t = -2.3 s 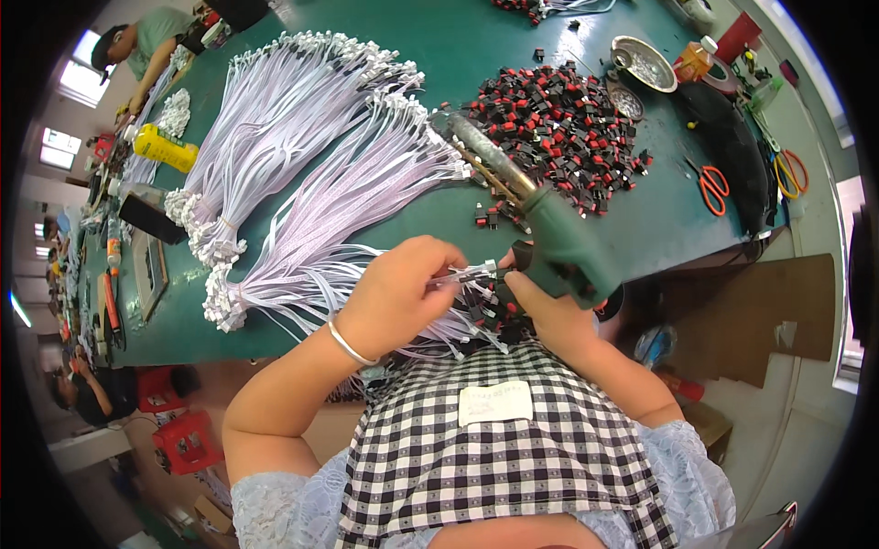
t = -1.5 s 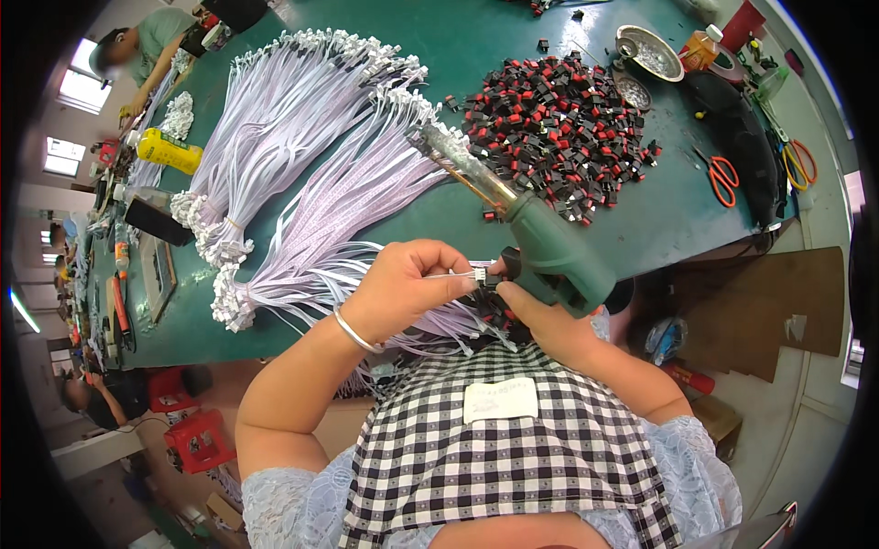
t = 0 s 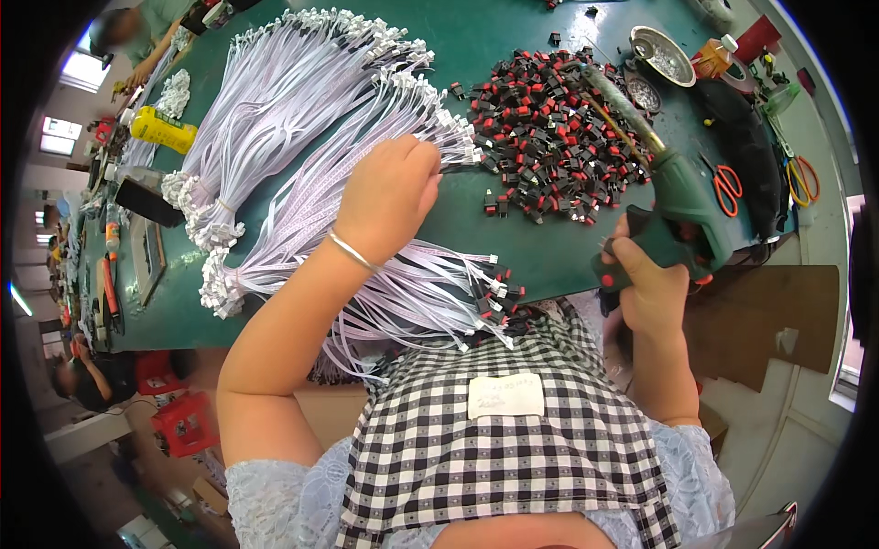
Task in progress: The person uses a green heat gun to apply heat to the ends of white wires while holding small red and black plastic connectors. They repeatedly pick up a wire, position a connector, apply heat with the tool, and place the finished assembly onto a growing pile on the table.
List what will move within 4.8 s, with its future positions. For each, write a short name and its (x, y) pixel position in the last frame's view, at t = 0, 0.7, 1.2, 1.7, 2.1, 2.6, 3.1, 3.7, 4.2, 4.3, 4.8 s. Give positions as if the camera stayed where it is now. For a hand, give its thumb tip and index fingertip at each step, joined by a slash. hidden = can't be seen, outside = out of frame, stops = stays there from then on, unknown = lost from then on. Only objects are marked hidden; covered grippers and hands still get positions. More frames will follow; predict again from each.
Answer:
green heat gun: (680, 199) (616, 210) (607, 199) (561, 172) (538, 173) (519, 176) (569, 205) (583, 325) (590, 322) (626, 294) (512, 176)
white wire with plug: hidden (429, 193) (462, 255) (445, 239) (430, 250) (432, 247) (438, 230) (441, 216) (446, 214) (446, 217) (431, 241)
red and black connector: (608, 248) (556, 261) (549, 254) (504, 243) (486, 245) (475, 242) (473, 223) (481, 204) (485, 202) (487, 206) (474, 232)
left hand: (434, 177)/(433, 165) (419, 195)/(421, 184) (450, 260)/(477, 236) (450, 249)/(455, 238) (447, 258)/(444, 247) (445, 252)/(442, 246) (452, 233)/(445, 230) (454, 219)/(448, 220) (461, 215)/(453, 218) (462, 218)/(453, 219) (455, 257)/(447, 238)
right hand: (618, 240)/(627, 219) (559, 273)/(572, 226) (565, 252)/(563, 230) (521, 235)/(520, 211) (495, 242)/(496, 221) (483, 236)/(486, 223) (527, 247)/(530, 217) (564, 327)/(567, 313) (556, 336)/(568, 306) (576, 316)/(583, 278) (478, 247)/(481, 204)

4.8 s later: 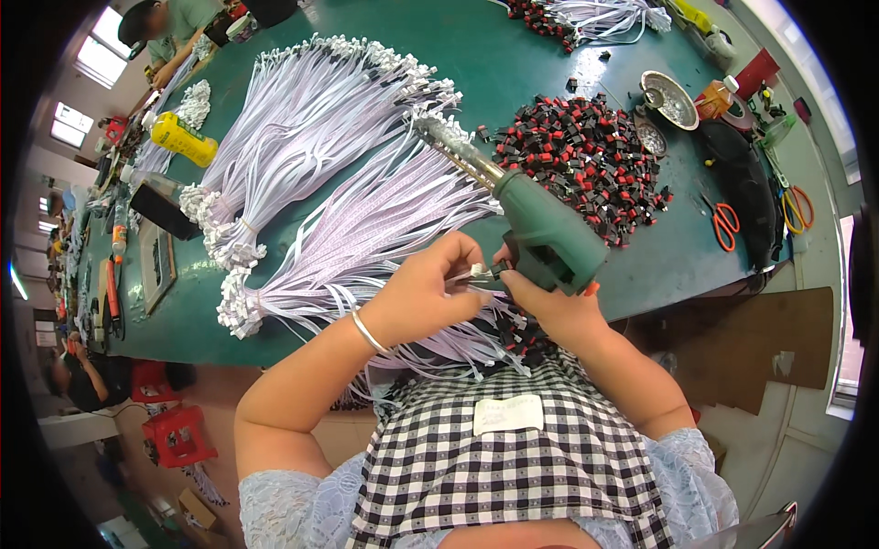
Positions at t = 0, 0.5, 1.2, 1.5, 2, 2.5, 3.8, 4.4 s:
green heat gun: (537, 220) (543, 222) (546, 241) (547, 238) (551, 218) (547, 224) (645, 328) (542, 220)
white wire with plug: (460, 277) (459, 272) (459, 273) (459, 271) (464, 267) (459, 261) (456, 245) (455, 272)
red and black connector: (500, 270) (502, 268) (503, 273) (503, 273) (502, 262) (494, 256) (494, 242) (497, 271)
left hand: (482, 293)/(475, 275) (472, 281)/(470, 268) (475, 285)/(474, 271) (473, 283)/(472, 272) (476, 279)/(474, 271) (479, 268)/(476, 261) (475, 256)/(471, 254) (476, 285)/(476, 275)
right hand: (504, 284)/(507, 244) (506, 276)/(510, 253) (502, 293)/(507, 258) (504, 293)/(507, 260) (509, 269)/(509, 243) (510, 267)/(509, 239) (613, 348)/(609, 309) (510, 277)/(505, 253)

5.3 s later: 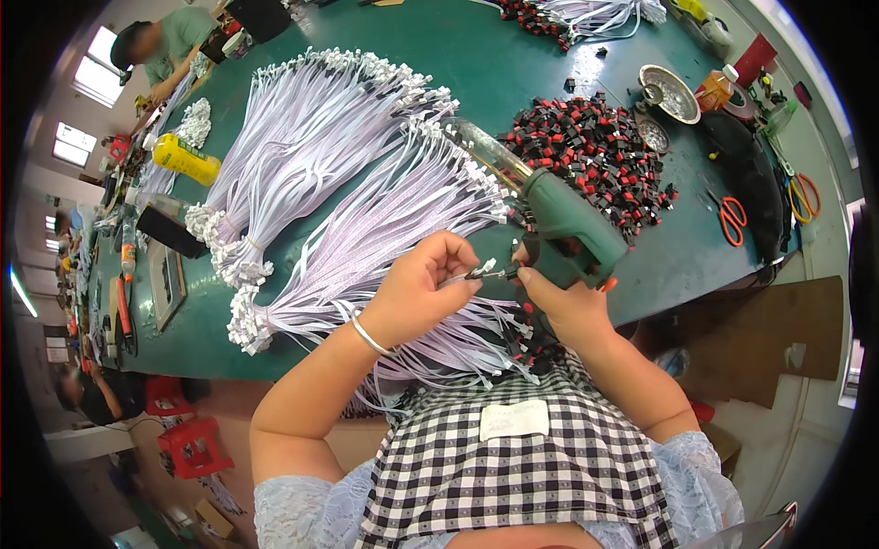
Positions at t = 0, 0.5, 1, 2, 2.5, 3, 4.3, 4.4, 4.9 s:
green heat gun: (560, 213) (556, 223) (555, 228) (558, 216) (542, 216) (611, 256) (658, 295) (613, 241) (564, 218)
white wire with plug: (460, 277) (462, 277) (463, 276) (475, 278) (482, 275) (483, 262) (485, 260) (484, 263) (465, 276)
red and black connector: (512, 272) (507, 274) (505, 275) (512, 272) (506, 272) (515, 256) (515, 251) (513, 255) (515, 273)
left hand: (478, 287)/(472, 268) (479, 287)/(479, 272) (479, 286)/(476, 277) (480, 287)/(480, 278) (485, 286)/(482, 280) (488, 270)/(486, 268) (492, 264)/(488, 269) (489, 270)/(485, 271) (477, 285)/(472, 272)
right hand: (520, 271)/(521, 251) (517, 282)/(519, 256) (512, 287)/(520, 259) (515, 272)/(520, 257) (511, 269)/(516, 254) (565, 292)/(569, 260) (601, 323)/(600, 297) (568, 288)/(574, 257) (525, 276)/(525, 260)

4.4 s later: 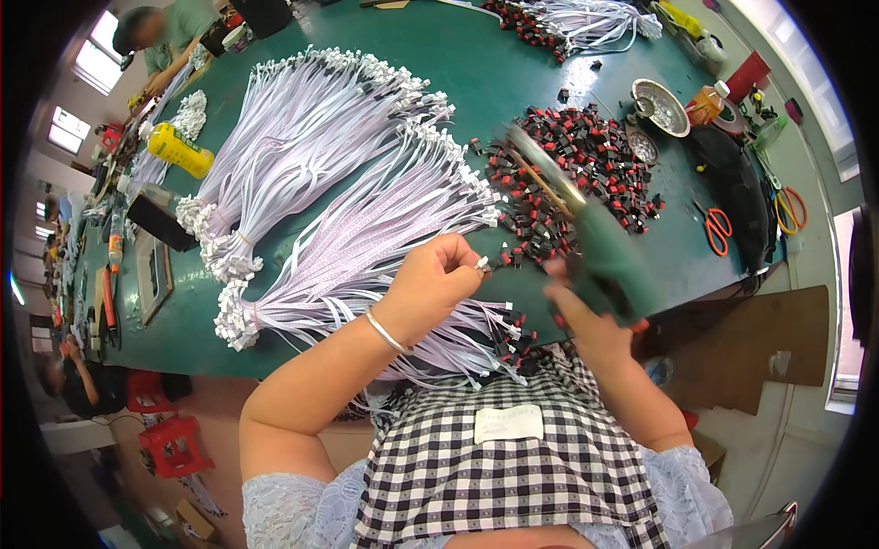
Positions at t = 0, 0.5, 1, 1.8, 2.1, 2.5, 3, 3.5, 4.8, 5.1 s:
green heat gun: (602, 247) (554, 223) (550, 239) (544, 229) (542, 227) (550, 226) (567, 242) (575, 269) (608, 257) (699, 172)
white wire with plug: (475, 265) (456, 277) (455, 287) (462, 277) (463, 274) (453, 273) (459, 290) (476, 314) hidden hidden
red and black connector: (504, 258) (506, 276) (505, 286) (498, 293) (500, 293) (501, 291) (505, 287) (509, 298) hidden hidden
left hand: (480, 272)/(475, 273) (469, 285)/(464, 273) (471, 298)/(468, 282) (475, 290)/(472, 287) (475, 284)/(478, 285) (466, 275)/(475, 265) (469, 302)/(470, 287) (460, 312)/(477, 310) (430, 235)/(430, 218) (443, 240)/(445, 224)
right hand: (557, 291)/(563, 262) (515, 278)/(515, 263) (510, 294)/(514, 269) (508, 290)/(510, 268) (512, 283)/(509, 269) (513, 286)/(512, 267) (513, 296)/(517, 264) (515, 310)/(515, 276) (633, 250)/(633, 230) (662, 224)/(667, 198)

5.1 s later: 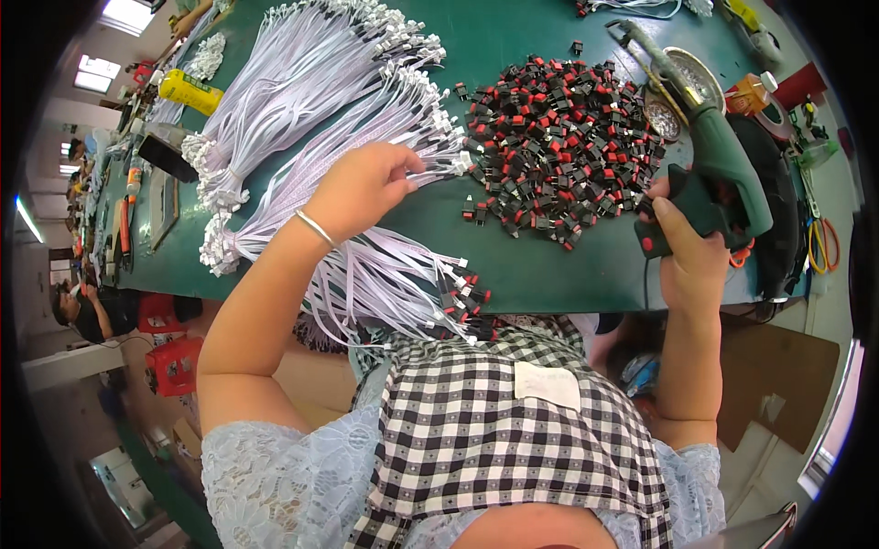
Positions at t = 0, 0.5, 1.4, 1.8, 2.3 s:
green heat gun: (716, 151) (619, 229) (531, 205) (521, 198) (516, 204)
white wire with plug: (426, 174) (443, 229) (427, 253) (434, 255) (428, 250)
red and black connector: (647, 206) (526, 270) (471, 258) (464, 253) (461, 256)
left hand: (406, 184)/(412, 167) (427, 224)/(451, 201) (428, 268)/(433, 263) (427, 267)/(436, 258) (432, 263)/(434, 254)
right hand: (659, 203)/(671, 174) (536, 288)/(570, 228) (477, 262)/(500, 220) (473, 249)/(480, 236) (469, 257)/(480, 237)

